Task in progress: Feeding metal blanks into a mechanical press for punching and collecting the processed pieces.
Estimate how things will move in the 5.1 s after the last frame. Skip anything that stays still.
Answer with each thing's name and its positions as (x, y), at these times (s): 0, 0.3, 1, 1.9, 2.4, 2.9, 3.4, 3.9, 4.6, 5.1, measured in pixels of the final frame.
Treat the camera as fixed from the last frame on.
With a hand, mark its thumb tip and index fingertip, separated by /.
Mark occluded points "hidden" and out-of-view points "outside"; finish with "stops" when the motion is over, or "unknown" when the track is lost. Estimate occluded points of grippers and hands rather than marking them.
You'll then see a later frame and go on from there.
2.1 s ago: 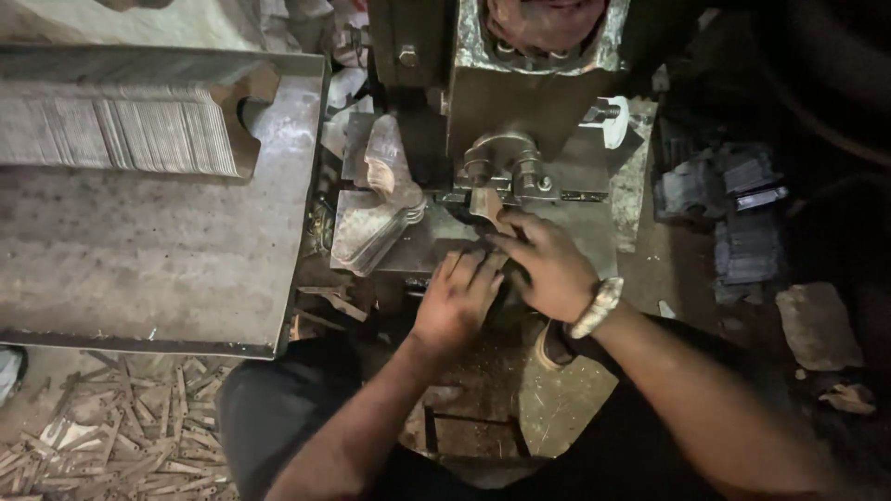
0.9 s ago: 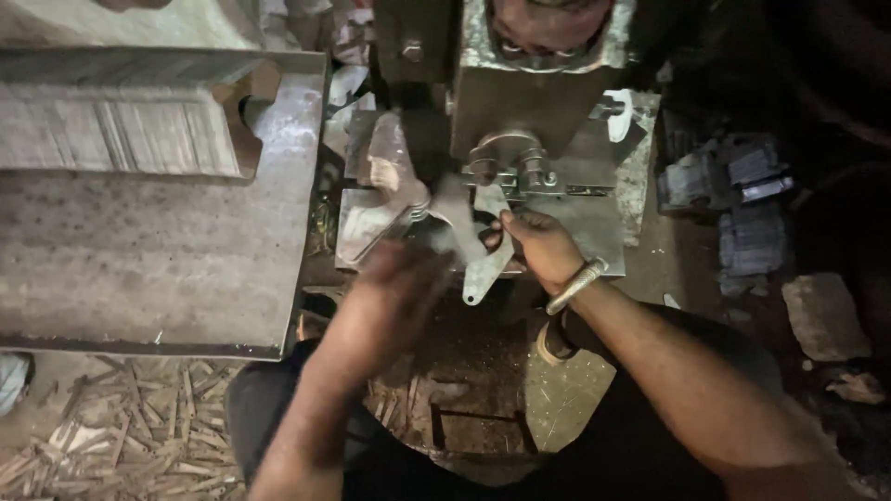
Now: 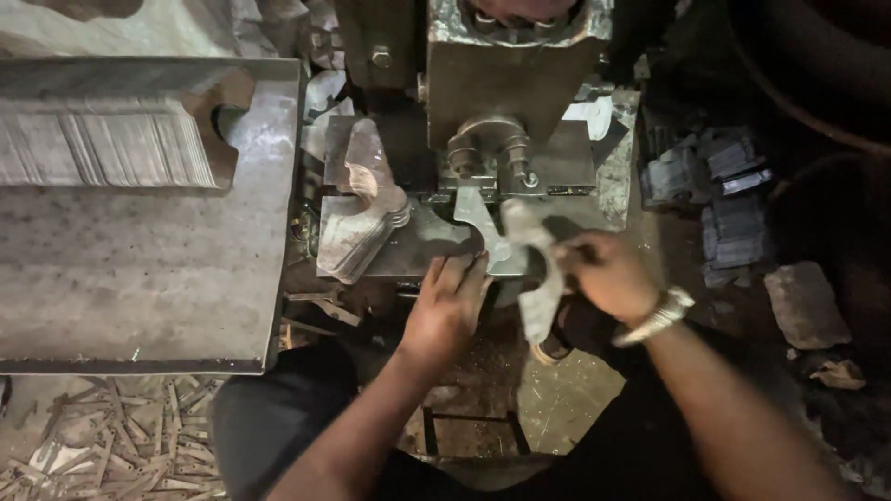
notched flat metal blank: (548, 269) (590, 219) (569, 191) (569, 191) (569, 191) hidden hidden hidden hidden hidden
notched flat metal blank: (490, 239) (494, 239) (501, 234) (479, 238) (498, 252) (569, 201) (573, 197) stops
notched flat metal blank: (380, 202) (380, 202) (380, 202) (371, 189) (474, 234) (489, 245) (470, 238) (474, 277) (488, 249) (537, 271)
notched flat metal blank: hidden hidden hidden hidden (370, 204) (370, 204) (370, 204) (370, 204) (387, 201) (491, 245)
left hand: (477, 297)/(488, 270) (487, 288)/(491, 262) (493, 281)/(491, 252) (362, 225)/(356, 194) (459, 295)/(470, 268) (481, 296)/(487, 281) (499, 301)/(493, 262) (422, 293)/(407, 237) (380, 239)/(376, 213) (469, 297)/(480, 275)
right hand: (559, 252)/(559, 256) (595, 199)/(599, 200) (513, 268)/(495, 231) (482, 212)/(474, 225) (511, 233)/(507, 235) (554, 173)/(559, 163) unknown

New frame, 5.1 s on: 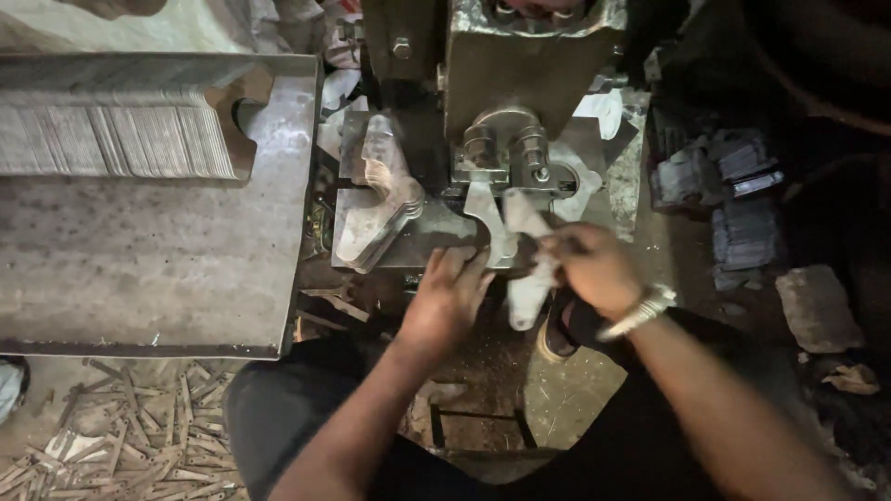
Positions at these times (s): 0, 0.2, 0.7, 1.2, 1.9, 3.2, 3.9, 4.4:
notched flat metal blank: (542, 260) (603, 219) (573, 190) (573, 190) (573, 190) hidden hidden hidden
notched flat metal blank: (497, 235) (511, 234) (505, 234) (494, 235) (492, 232) (580, 194) stops
notched flat metal blank: (397, 192) (397, 192) (397, 192) (397, 192) (388, 181) (502, 230) (493, 252) (496, 238)
left hand: (474, 285)/(485, 264) (502, 283)/(506, 256) (498, 280)/(496, 254) (490, 287)/(486, 262) (379, 224)/(372, 193) (490, 280)/(496, 244) (500, 295)/(485, 253) (382, 232)/(371, 196)
right hand: (547, 242)/(541, 244) (605, 203)/(611, 201) (581, 184)/(593, 175) (499, 272)/(482, 235) (496, 209)/(486, 220) (588, 167)/(597, 161) (509, 275)/(501, 252) (497, 210)/(486, 220)

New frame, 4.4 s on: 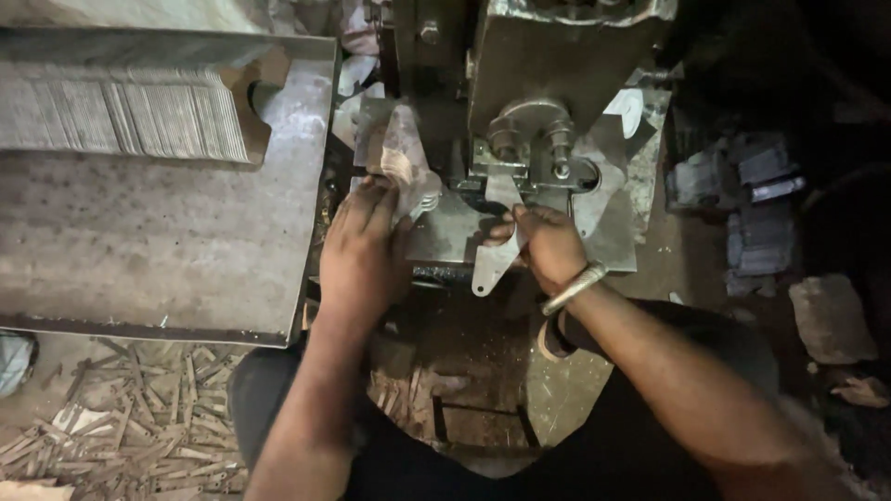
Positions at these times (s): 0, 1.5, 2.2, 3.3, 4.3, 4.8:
notched flat metal blank: (514, 234) (607, 188) (607, 188) (607, 188) hidden hidden
notched flat metal blank: (418, 184) (529, 227) (506, 292) (528, 242) (620, 190) (620, 190)
notched flat metal blank: hidden (415, 190) (415, 190) (512, 250) (528, 231) (509, 278)
left hand: (400, 223)/(391, 185) (521, 275)/(519, 239) (495, 289)/(489, 251) (492, 296)/(497, 267) (521, 275)/(521, 240) (508, 288)/(498, 234)
right hand: (516, 205)/(504, 215) (621, 168)/(643, 147) (532, 280)/(519, 260) (530, 216)/(526, 227) (598, 206)/(602, 186) (534, 274)/(524, 255)

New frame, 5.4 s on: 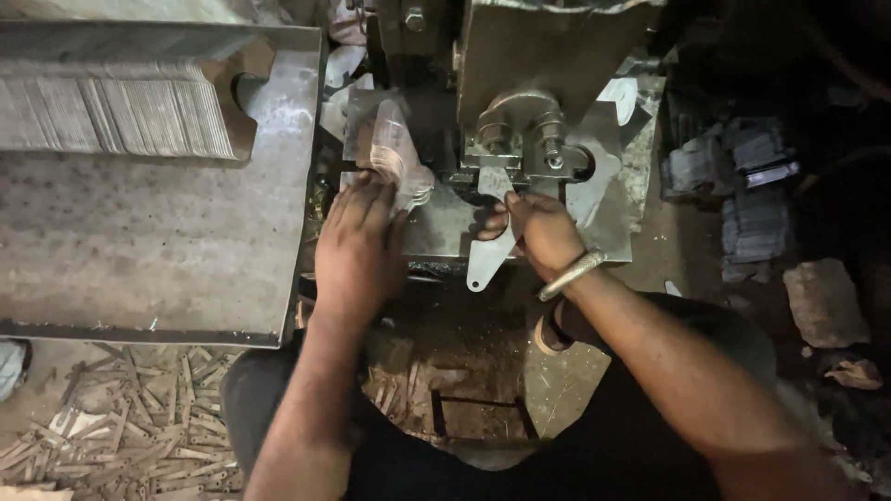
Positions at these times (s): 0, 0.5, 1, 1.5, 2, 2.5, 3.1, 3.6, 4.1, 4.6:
notched flat metal blank: (505, 230) (509, 234) (626, 211) (608, 181) (608, 181) (608, 181) (608, 181) hidden hidden hidden
notched flat metal blank: (409, 178) (488, 228) (524, 224) (519, 225) (501, 260) (503, 230) (510, 232) (620, 199) (610, 196) (601, 180)
notched flat metal blank: hidden (415, 183) (415, 183) (415, 183) (415, 183) (408, 184) (493, 233) (526, 235) (520, 227) (522, 226)
left hand: (400, 216)/(390, 185) (459, 270)/(467, 242) (518, 267)/(519, 233) (509, 266)/(509, 233) (504, 283)/(499, 250) (397, 221)/(386, 190) (464, 277)/(471, 245) (523, 284)/(524, 250) (513, 272)/(515, 238) (514, 274)/(517, 238)
right hand: (510, 196)/(497, 210) (518, 208)/(508, 217) (634, 184)/(633, 184) (607, 179)/(616, 165) (527, 270)/(513, 241) (509, 200)/(497, 211) (521, 206)/(513, 212) (638, 183)/(638, 184) (626, 176)/(621, 177) (605, 194)/(608, 181)

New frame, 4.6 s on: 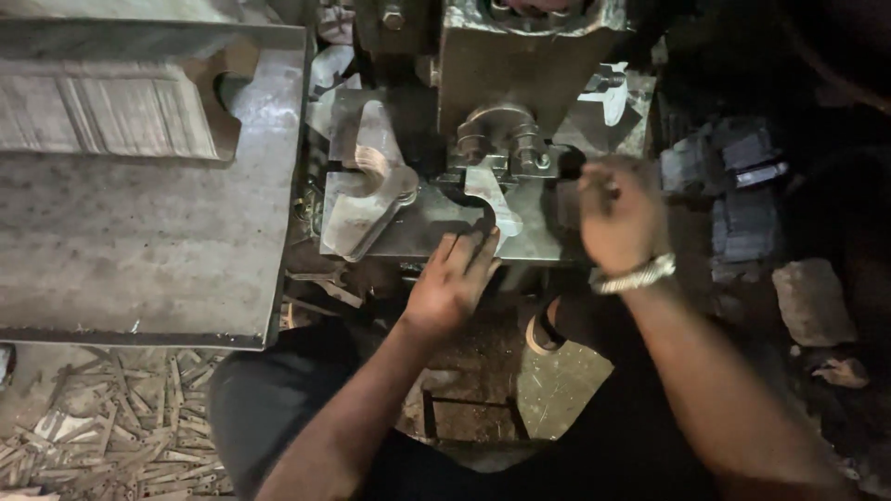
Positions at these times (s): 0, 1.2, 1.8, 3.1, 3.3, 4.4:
notched flat metal blank: (501, 218) (485, 226) (505, 239) (589, 173) stops
notched flat metal blank: (393, 181) (393, 181) (384, 172) (501, 221) (497, 217) (491, 223)
left hand: (496, 267)/(498, 231) (372, 220)/(361, 184) (367, 218)/(359, 184) (496, 267)/(496, 233) (493, 273)/(494, 240) (391, 231)/(391, 194)
right hand: (586, 183)/(590, 170) (487, 194)/(477, 203) (512, 223)/(504, 228) (590, 170)/(600, 155) (524, 245)/(508, 210) (491, 193)/(481, 207)

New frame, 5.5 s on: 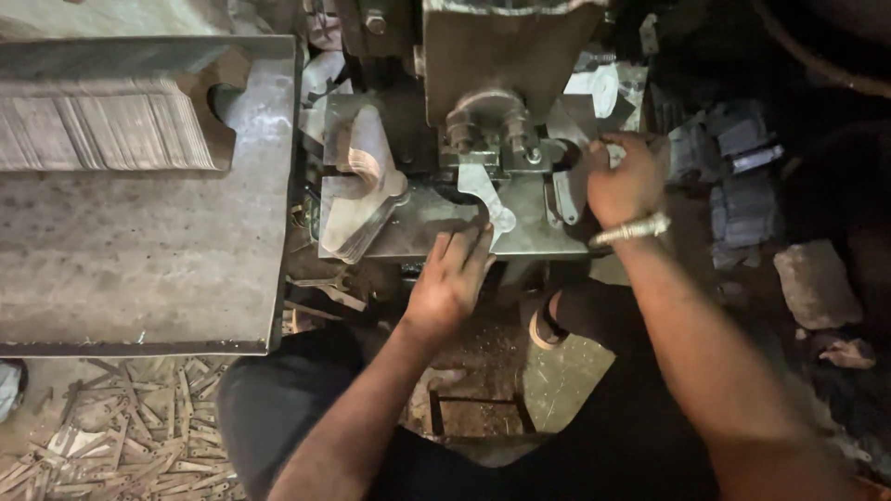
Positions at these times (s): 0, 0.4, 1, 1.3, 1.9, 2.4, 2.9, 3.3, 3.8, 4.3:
notched flat metal blank: (494, 216) (495, 210) (492, 227) (485, 222) (507, 236) (581, 168) (592, 164) stops
notched flat metal blank: (384, 184) (384, 184) (384, 184) (381, 179) (486, 222) (485, 212) (497, 215) (467, 267) (493, 220) (490, 222)
notched flat metal blank: hidden hidden hidden hidden (381, 187) (381, 187) (381, 187) (381, 187) (382, 180) (453, 223)
left hand: (490, 263)/(489, 227) (490, 264)/(488, 230) (365, 216)/(352, 184) (368, 213)/(357, 185) (474, 271)/(482, 240) (488, 258)/(485, 227) (496, 260)/(497, 229) (459, 284)/(446, 232) (372, 219)/(362, 189) (432, 263)/(434, 234)
right hand: (593, 147)/(605, 140) (512, 247)/(490, 207) (492, 206)/(480, 213) (486, 193)/(477, 204) (521, 214)/(511, 213) (593, 143)/(599, 137) (538, 231)/(523, 199) (499, 269)/(491, 250) (493, 195)/(483, 206) (497, 201)/(492, 209)

